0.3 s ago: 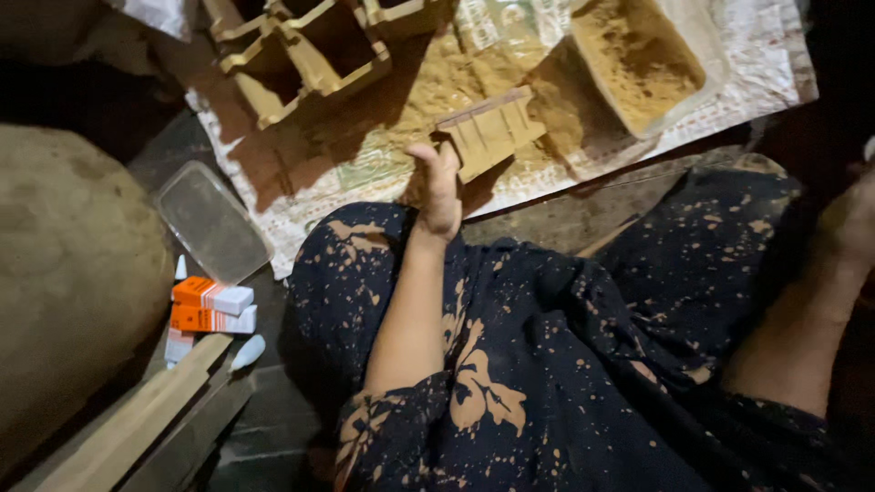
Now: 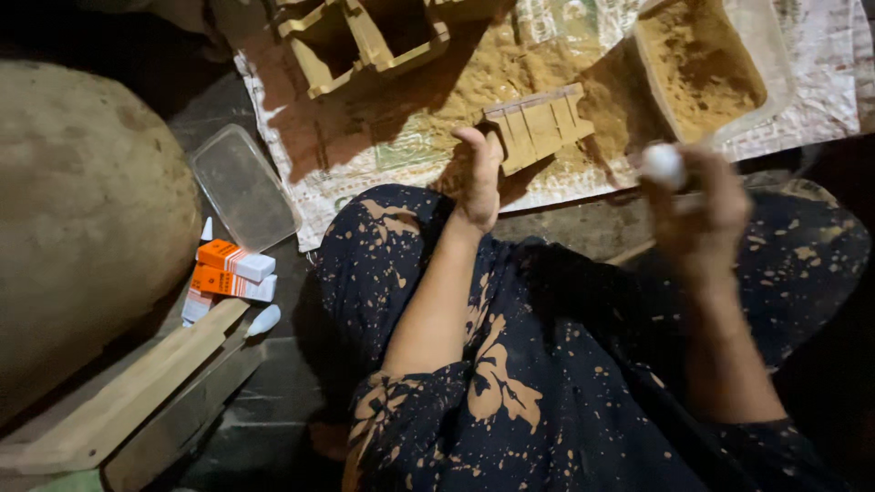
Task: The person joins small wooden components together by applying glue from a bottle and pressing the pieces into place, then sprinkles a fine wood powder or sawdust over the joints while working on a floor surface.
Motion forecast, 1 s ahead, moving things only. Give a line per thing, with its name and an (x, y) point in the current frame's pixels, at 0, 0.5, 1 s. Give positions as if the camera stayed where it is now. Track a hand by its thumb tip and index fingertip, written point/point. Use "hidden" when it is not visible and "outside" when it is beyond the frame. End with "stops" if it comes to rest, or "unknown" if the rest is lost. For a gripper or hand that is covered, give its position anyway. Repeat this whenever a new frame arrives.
small white glue bottle: (662, 165) (550, 202) (545, 204)
left hand: (465, 127)/(530, 116) (478, 123)/(510, 135) (478, 130)/(517, 137)
right hand: (647, 169)/(677, 157) (547, 204)/(554, 190) (545, 201)/(548, 193)

